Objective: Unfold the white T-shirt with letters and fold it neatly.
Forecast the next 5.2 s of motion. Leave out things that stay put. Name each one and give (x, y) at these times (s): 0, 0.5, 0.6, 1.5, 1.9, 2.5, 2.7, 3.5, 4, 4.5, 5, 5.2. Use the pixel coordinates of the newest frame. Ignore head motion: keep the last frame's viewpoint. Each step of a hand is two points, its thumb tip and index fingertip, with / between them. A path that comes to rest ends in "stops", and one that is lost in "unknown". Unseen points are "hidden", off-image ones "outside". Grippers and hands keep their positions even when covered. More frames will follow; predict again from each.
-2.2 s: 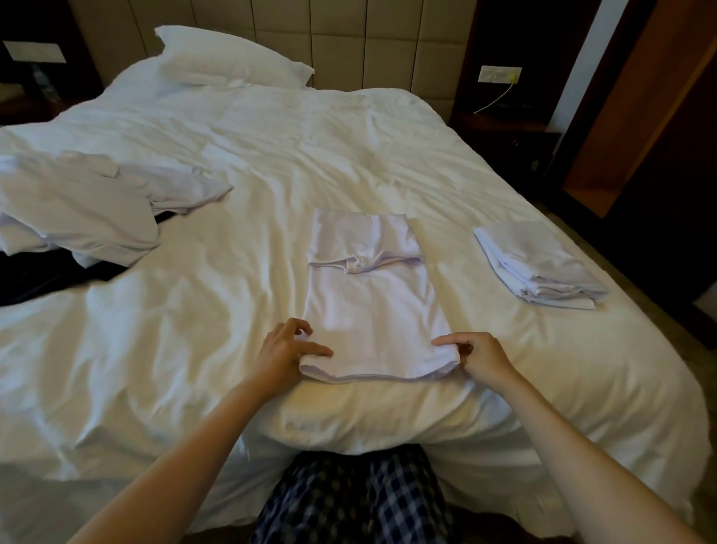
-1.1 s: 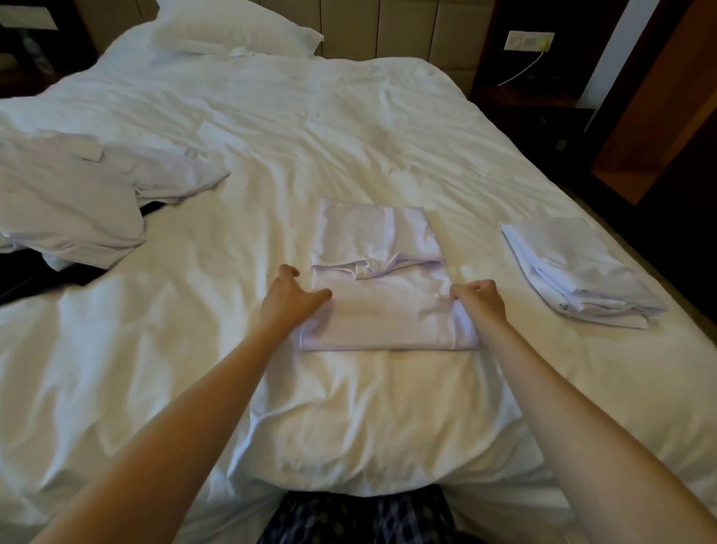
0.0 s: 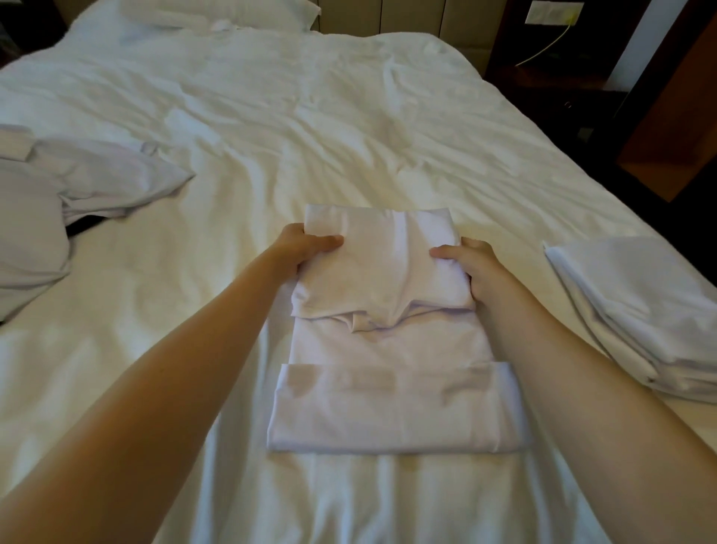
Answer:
folded white T-shirt: (390, 331) (394, 344) (396, 371) (393, 371) (393, 378) (391, 396) (387, 408) (548, 312) outside (675, 291) (678, 286) (678, 286)
left hand: (343, 238)/(326, 237) (326, 319)/(315, 289) (319, 361)/(331, 337) (391, 368)/(376, 316) (343, 362)/(319, 320) (312, 439)/(307, 439) (337, 444)/(347, 443) (503, 339)/(468, 280) (696, 236)/(669, 207) (623, 296)/(591, 268) (594, 283)/(572, 238) (552, 272)/(541, 218)
right hand: (428, 255)/(435, 248) (468, 318)/(475, 283) (484, 341)/(476, 312) (404, 351)/(414, 310) (456, 359)/(479, 328) (445, 406)/(446, 404) (448, 411)/(448, 418) (641, 366)/(657, 321) outside (697, 341)/(698, 352) (711, 317)/outside (651, 298)/(667, 266)

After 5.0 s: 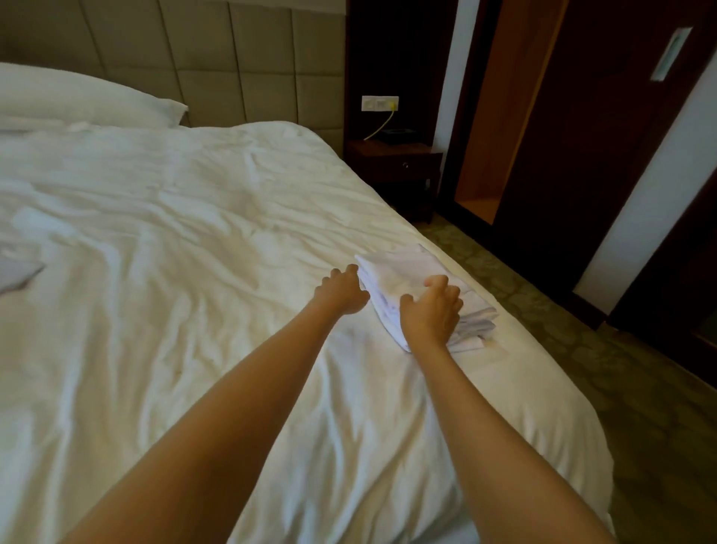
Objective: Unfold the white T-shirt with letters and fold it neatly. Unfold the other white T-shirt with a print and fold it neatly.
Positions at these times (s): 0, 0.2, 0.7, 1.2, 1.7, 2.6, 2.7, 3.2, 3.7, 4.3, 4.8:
white T-shirt with Vernichten print: outside outside outside outside outside outside outside (4, 400) (121, 434) (151, 456) (178, 432)
left hand: (362, 290)/(350, 264) (324, 288)/(316, 254) (187, 302)/(178, 261) outside outside outside outside outside (51, 379)/(56, 370) (174, 398)/(179, 380) (71, 471)/(46, 422)
right hand: (414, 295)/(428, 282) (374, 291)/(382, 271) (244, 311)/(256, 278) (75, 349)/(88, 311) outside outside outside (120, 328)/(128, 334) (239, 415)/(248, 403) (215, 414)/(212, 405) (260, 389)/(252, 360)

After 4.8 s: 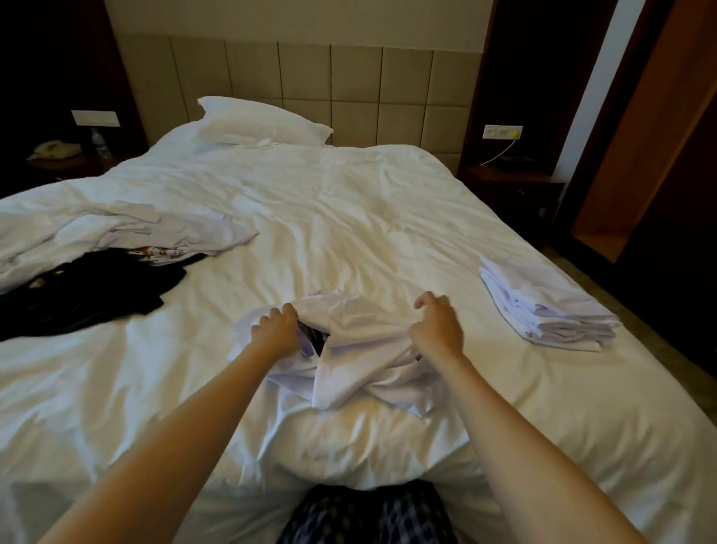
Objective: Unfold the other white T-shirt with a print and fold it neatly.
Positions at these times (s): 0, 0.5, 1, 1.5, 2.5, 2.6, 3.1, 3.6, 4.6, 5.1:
white T-shirt with Vernichten print: (345, 351) (335, 349) (338, 356) (328, 367) (353, 372) (355, 372) (351, 355) (345, 350) (338, 316) (342, 307)
left hand: (303, 346)/(290, 315) (276, 333)/(263, 346) (293, 358)/(290, 354) (282, 364)/(282, 363) (341, 376)/(337, 355) (346, 386)/(344, 363) (285, 282)/(288, 281) (301, 307)/(299, 304) (303, 236)/(281, 244) (308, 246)/(299, 243)
right hand: (422, 323)/(416, 304) (378, 303)/(378, 303) (367, 322)/(366, 299) (362, 346)/(363, 341) (459, 298)/(455, 290) (458, 298)/(452, 291) (455, 293)/(443, 289) (472, 270)/(453, 264) (429, 234)/(423, 241) (404, 232)/(402, 238)

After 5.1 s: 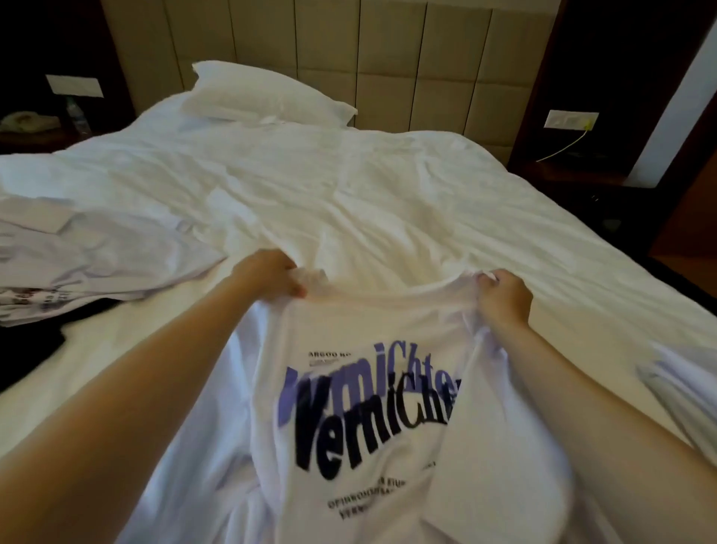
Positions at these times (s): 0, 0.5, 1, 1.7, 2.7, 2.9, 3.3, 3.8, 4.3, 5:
white T-shirt with Vernichten print: (364, 432) (361, 395) (371, 403) (370, 400) (370, 391) (373, 386) (383, 372) (375, 373) (374, 381) (362, 383)
left hand: (307, 290)/(292, 283) (310, 245)/(310, 221) (388, 295)/(386, 291) (585, 394)/(543, 352) (500, 275)/(501, 273) (479, 293)/(489, 269) (463, 246)/(454, 244) (602, 297)/(575, 298) (611, 364)/(641, 356) (549, 320)/(568, 303)
right hand: (486, 274)/(482, 285) (428, 270)/(429, 242) (426, 405)/(428, 340) (646, 293)/(666, 301) (630, 334)/(655, 334) (611, 339)/(623, 345) (649, 273)/(632, 266) (638, 309)/(647, 320) (646, 314)/(660, 323) (626, 340)/(650, 335)

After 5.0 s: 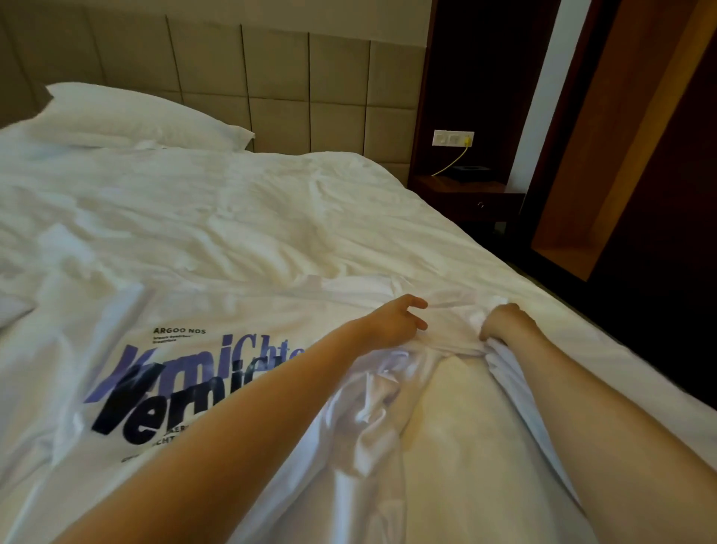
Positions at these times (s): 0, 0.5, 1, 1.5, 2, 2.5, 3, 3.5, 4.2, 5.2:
white T-shirt with Vernichten print: (224, 432) (243, 446) (243, 446) (265, 451) (228, 465) (212, 484) (178, 502) (129, 510) outside outside
left hand: (403, 327)/(423, 307) (339, 327)/(356, 306) (86, 354)/(47, 316) outside outside outside outside outside outside unknown
right hand: (482, 334)/(503, 326) (490, 311)/(499, 282) (241, 317)/(240, 295) (32, 490)/(35, 425) (1, 395)/outside outside outside outside outside outside

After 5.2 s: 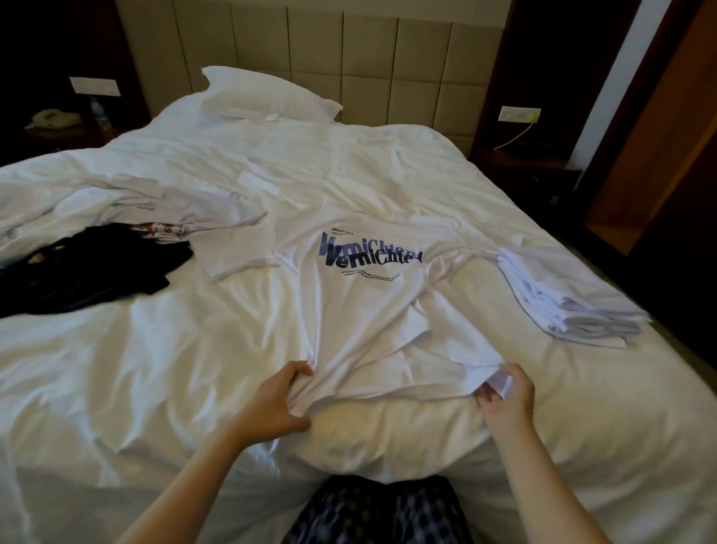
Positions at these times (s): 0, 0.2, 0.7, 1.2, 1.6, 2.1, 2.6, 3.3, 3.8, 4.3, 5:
white T-shirt with Vernichten print: (375, 305) (379, 304) (366, 317) (376, 320) (376, 320) (377, 325) (380, 326) (379, 327) (377, 329) (366, 330) (366, 330)
left hand: (314, 423)/(316, 379) (299, 378)/(299, 379) (274, 408)/(251, 390) (238, 416)/(240, 413) (249, 405)/(247, 395) (218, 447)/(239, 431) (237, 399)/(235, 415) (237, 408)/(232, 424) (233, 423)/(227, 437) (232, 391)/(216, 372) (231, 306)/(232, 311)
right hand: (491, 368)/(494, 366) (486, 376)/(494, 369) (479, 412)/(497, 389) (543, 437)/(529, 440) (465, 428)/(466, 398) (558, 454)/(557, 430) (527, 424)/(536, 447) (548, 433)/(543, 436) (556, 461)/(568, 470) (503, 398)/(502, 383) (383, 302)/(374, 296)

